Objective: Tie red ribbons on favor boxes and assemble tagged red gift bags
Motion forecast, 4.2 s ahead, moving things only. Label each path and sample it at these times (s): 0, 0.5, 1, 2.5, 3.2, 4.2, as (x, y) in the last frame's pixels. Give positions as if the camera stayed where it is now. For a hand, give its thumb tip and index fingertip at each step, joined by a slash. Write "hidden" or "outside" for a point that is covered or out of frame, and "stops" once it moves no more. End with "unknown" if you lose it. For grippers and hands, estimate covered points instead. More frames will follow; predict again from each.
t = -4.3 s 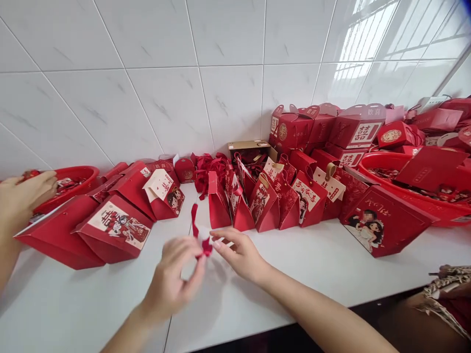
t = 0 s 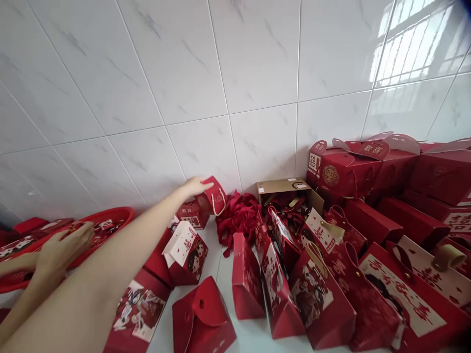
red favor box with gold rope handle: (213, 195) outside outside outside outside outside

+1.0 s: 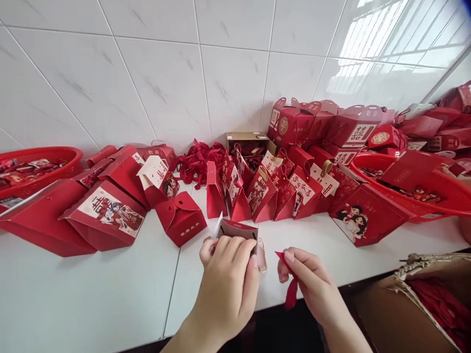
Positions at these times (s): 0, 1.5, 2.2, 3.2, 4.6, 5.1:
red favor box with gold rope handle: (237, 245) (234, 254) (235, 249) (248, 255) (255, 263) (248, 260)
red satin ribbon: (291, 284) (266, 277) (268, 291) (280, 280) (271, 267) (268, 267)
left hand: (250, 255)/(261, 251) (221, 285)/(230, 261) (233, 284)/(235, 235) (255, 269)/(262, 254) (246, 228)/(259, 225) (228, 237)/(227, 228)
right hand: (286, 249)/(284, 274) (263, 267)/(257, 277) (256, 254)/(246, 260) (282, 259)/(282, 287) (262, 236)/(260, 244) unknown

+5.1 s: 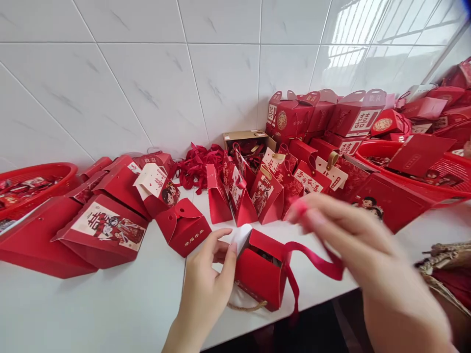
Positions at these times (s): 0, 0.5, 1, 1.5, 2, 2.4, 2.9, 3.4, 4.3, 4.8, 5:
red favor box with gold rope handle: (259, 269) (260, 279) (267, 284) (269, 272) stops
red satin ribbon: (285, 278) (282, 277) (274, 266) (275, 254) (279, 267) (277, 266) (273, 260) (259, 248) (262, 256) (271, 273) (271, 272)
left hand: (235, 245)/(233, 235) (235, 248)/(231, 236) (236, 247)/(236, 265) (232, 253)/(229, 255) (226, 262)/(208, 288) (232, 290)/(236, 289) (221, 272)/(222, 256) (209, 249)/(210, 240) (170, 200)/(166, 195) (242, 190)/(244, 195) (241, 189)/(245, 189)

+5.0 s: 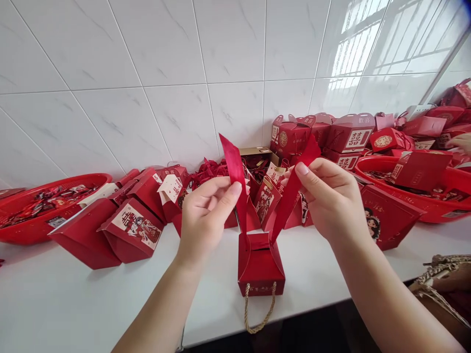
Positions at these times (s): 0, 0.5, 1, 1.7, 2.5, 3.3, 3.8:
red favor box with gold rope handle: (261, 265) (261, 265) (261, 265) (261, 265) (276, 268) (266, 268) (257, 261)
red satin ribbon: (259, 242) (265, 216) (262, 216) (270, 253) (271, 257) (267, 255) (257, 253)
left hand: (241, 186)/(244, 187) (264, 213)/(272, 212) (250, 209)/(249, 195) (237, 253)/(237, 251) (256, 264)/(261, 276) (255, 252)/(265, 258) (224, 241)/(234, 242)
right hand: (298, 166)/(299, 178) (274, 218)/(261, 212) (285, 220)/(268, 219) (315, 243)/(313, 232) (297, 241)/(307, 259) (273, 265)/(275, 267) (291, 270)/(295, 271)

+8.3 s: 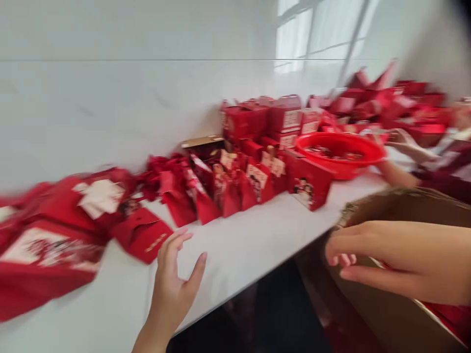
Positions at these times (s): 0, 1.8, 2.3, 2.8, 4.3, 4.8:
red satin ribbon: hidden hidden (254, 270) (280, 226) (195, 225) (200, 253)

